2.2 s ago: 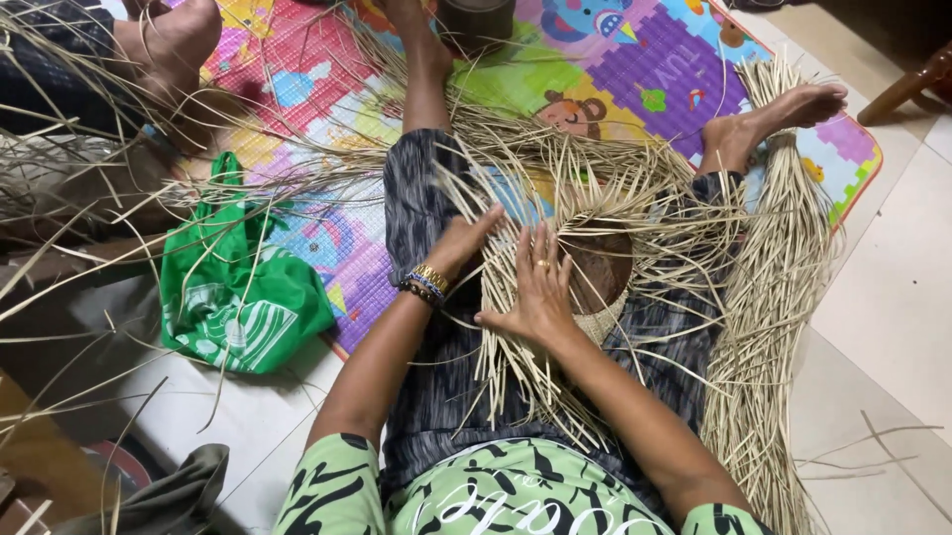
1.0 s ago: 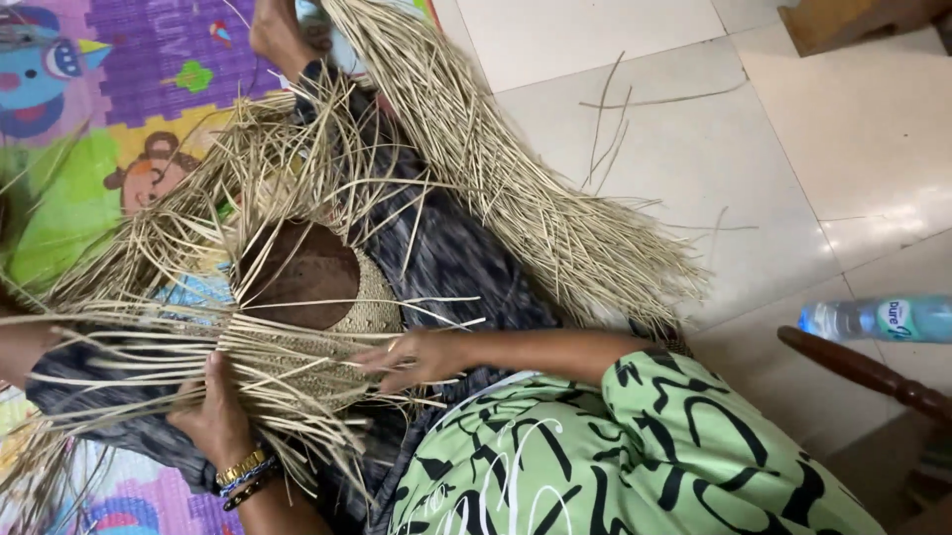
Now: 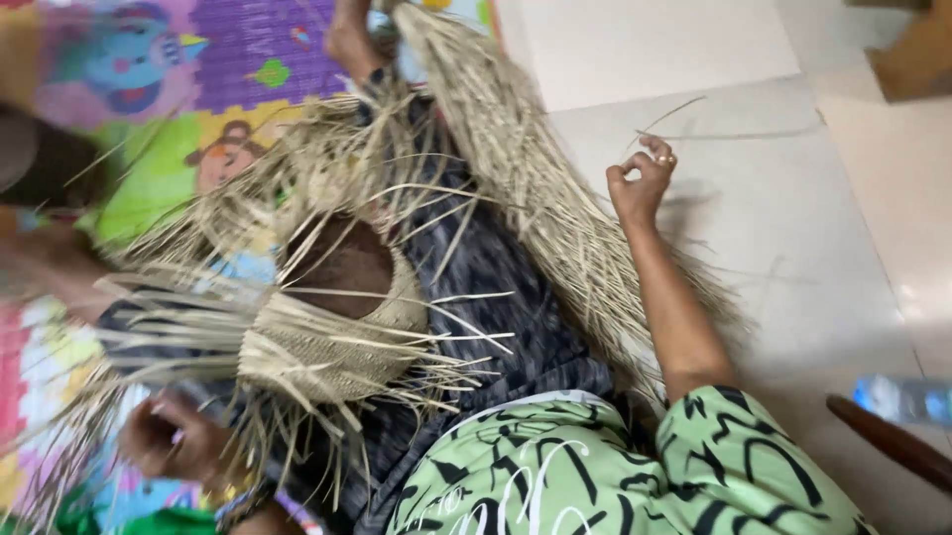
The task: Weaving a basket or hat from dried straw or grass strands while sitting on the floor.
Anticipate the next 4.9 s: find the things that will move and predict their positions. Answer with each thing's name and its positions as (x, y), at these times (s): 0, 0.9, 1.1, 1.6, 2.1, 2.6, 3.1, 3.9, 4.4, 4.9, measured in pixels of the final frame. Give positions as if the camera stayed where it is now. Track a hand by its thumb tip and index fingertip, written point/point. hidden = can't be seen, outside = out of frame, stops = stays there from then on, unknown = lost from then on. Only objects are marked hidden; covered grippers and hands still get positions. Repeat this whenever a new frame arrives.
partly woven straw hat on a brown mold: (330, 312) (329, 322) (327, 336) (318, 344) (326, 338) (325, 342) (323, 346) (329, 333) stops
single thin straw strand: (640, 140) hidden hidden (262, 331) (277, 343) (259, 372) (269, 363) (277, 334) hidden hidden
left hand: (153, 397)/(151, 406) (228, 383)/(237, 384) (222, 405)/(236, 411) (208, 433)/(233, 438) (194, 472)/(220, 471) (194, 469)/(208, 460) (197, 421)/(206, 416) (220, 388)/(238, 386) (234, 380)/(247, 373) (225, 386)/(242, 379)
right hand: (621, 167)/(624, 173) (238, 382)/(220, 387) (226, 401)/(216, 397) (234, 284)/(238, 276) (280, 172)/(285, 166) (238, 362)/(225, 362) (236, 379)/(229, 375) (263, 355)/(241, 341) (231, 373)/(216, 371) (226, 387)/(229, 382)

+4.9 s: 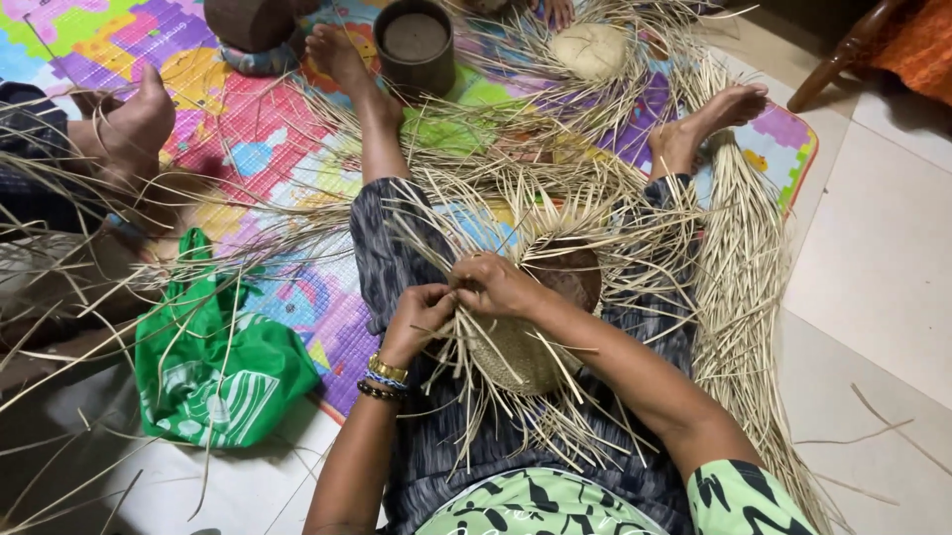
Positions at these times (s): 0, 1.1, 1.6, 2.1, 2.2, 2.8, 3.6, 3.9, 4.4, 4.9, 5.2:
left hand: (452, 294)/(460, 298) (457, 284)/(463, 287) (464, 283)/(465, 300) (474, 278)/(465, 300) (473, 273)/(466, 290) (468, 280)/(466, 286) (486, 274)/(471, 303) (484, 269)/(468, 302) (485, 266)/(469, 298) (454, 274)/(454, 289) (453, 294)/(440, 312)
right hand: (458, 296)/(464, 295) (467, 286)/(462, 276) (470, 287)/(471, 282) (469, 268)/(473, 264) (477, 280)/(487, 273) (506, 350)/(512, 351) (514, 266)/(517, 263) (516, 262)/(521, 262) (516, 280)/(518, 278) (435, 298)/(426, 299) (402, 346)/(399, 342)

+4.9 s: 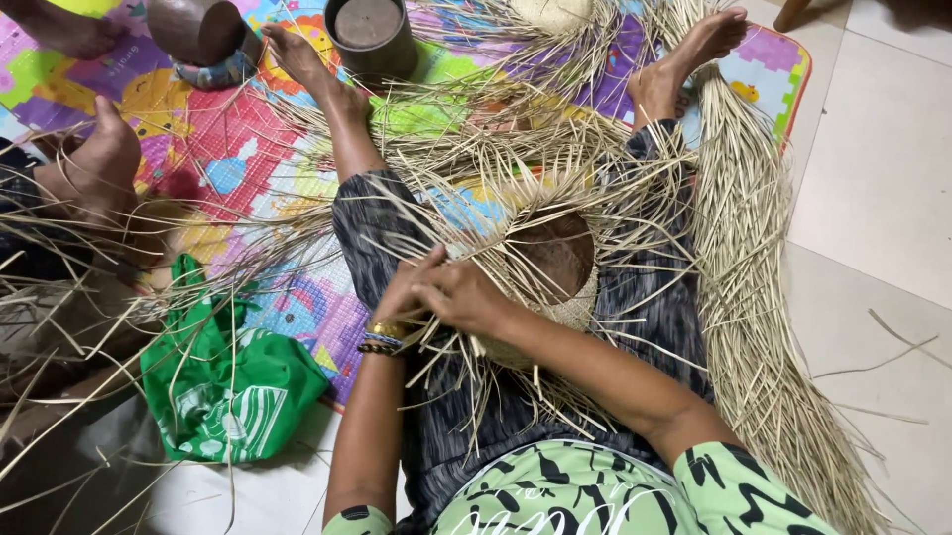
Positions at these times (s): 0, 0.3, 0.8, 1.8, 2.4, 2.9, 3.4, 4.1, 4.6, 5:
left hand: (438, 263)/(442, 278) (440, 284)/(431, 304) (437, 280)/(432, 296) (433, 275)/(437, 278) (418, 262)/(427, 265) (442, 268)/(448, 268) (440, 269)/(446, 280) (452, 263)/(453, 267) (430, 258)/(439, 250) (449, 261)/(446, 283)
right hand: (417, 293)/(409, 295) (394, 345)/(392, 341) (516, 240)/(507, 233) (505, 288)/(495, 232) (434, 267)/(453, 259) (455, 274)/(446, 278) (458, 281)/(452, 281) (457, 274)/(450, 264) (448, 262)/(444, 249) (470, 279)/(461, 278)

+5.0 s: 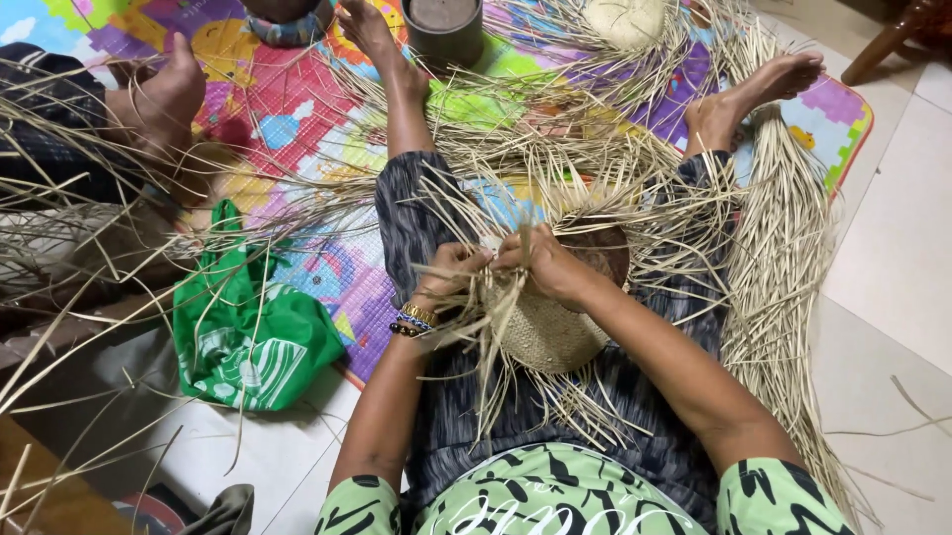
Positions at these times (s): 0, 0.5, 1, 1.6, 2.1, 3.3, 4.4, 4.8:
left hand: (492, 251)/(485, 272) (499, 258)/(495, 266) (493, 249)/(489, 268) (504, 259)/(496, 249) (512, 260)/(507, 251) (524, 232)/(487, 255) (526, 236)/(503, 244) (513, 245)/(499, 253)
right hand: (511, 273)/(502, 270) (489, 230)/(487, 230) (500, 264)/(507, 263) (508, 266)/(496, 263) (498, 244)/(508, 235) (516, 231)/(512, 215) (514, 238)/(506, 244) (523, 268)/(520, 255)

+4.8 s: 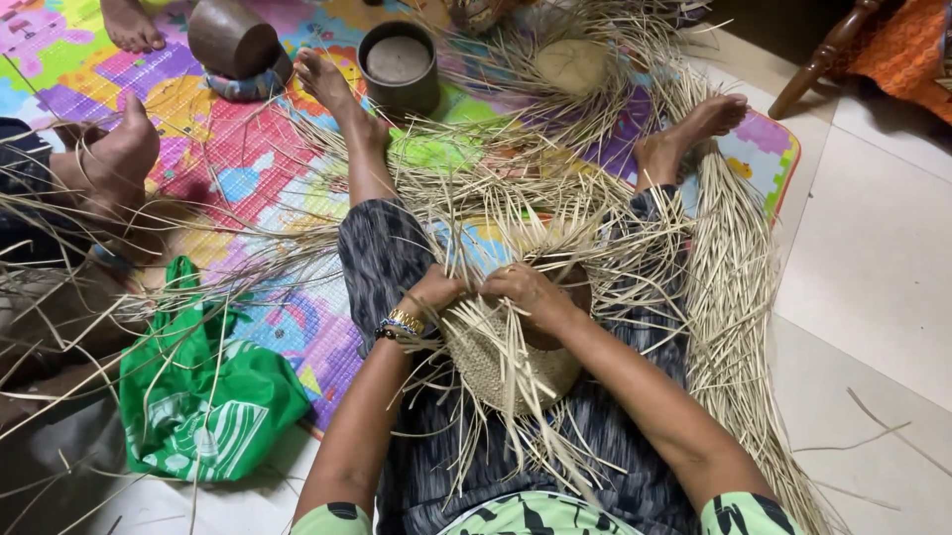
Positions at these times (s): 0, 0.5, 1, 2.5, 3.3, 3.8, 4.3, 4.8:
left hand: (478, 286)/(465, 295) (487, 279)/(464, 274) (485, 274)/(475, 284) (486, 275)/(473, 280) (481, 263)/(465, 258) (469, 255)/(465, 261) (478, 265)/(469, 260) (491, 268)/(481, 269)
right hand: (489, 308)/(485, 296) (490, 304)/(490, 297) (489, 288)/(496, 283) (493, 282)/(494, 271) (492, 257)/(495, 251) (501, 275)/(492, 260) (498, 279)/(508, 280) (502, 239)/(500, 253)

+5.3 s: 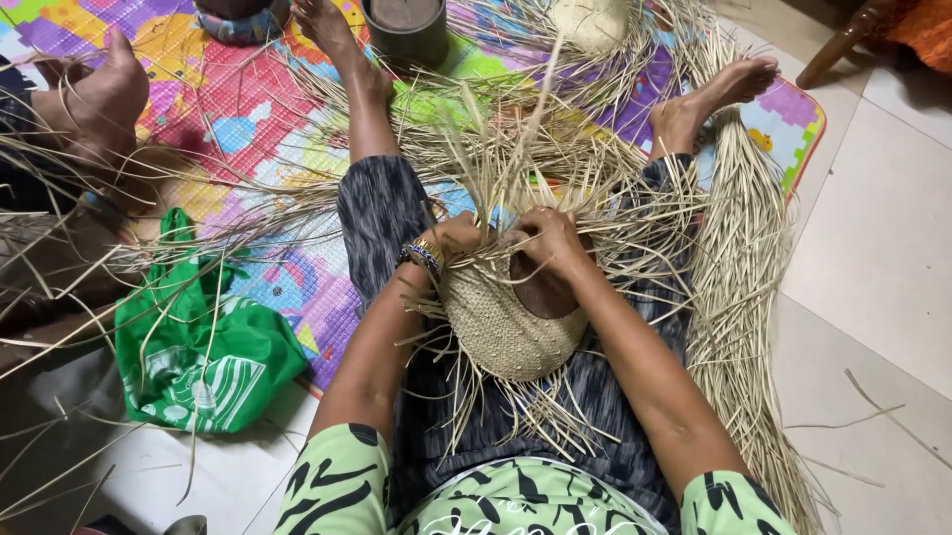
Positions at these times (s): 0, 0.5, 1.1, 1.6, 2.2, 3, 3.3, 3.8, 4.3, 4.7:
left hand: (474, 221)/(464, 227) (483, 244)/(478, 239) (500, 235)/(490, 244) (513, 241)/(487, 239) (516, 239)/(495, 245) (504, 247)/(489, 236) (496, 246)/(483, 237) (489, 248)/(484, 244) (490, 243)/(483, 242) (503, 251)/(494, 243)
right hand: (511, 237)/(517, 233) (524, 274)/(530, 273) (526, 258)/(521, 241) (520, 255)/(517, 245) (517, 252)/(514, 234) (512, 237)/(518, 216) (512, 219)/(517, 207) (520, 225)/(520, 224) (536, 273)/(534, 261) (522, 235)/(522, 246)

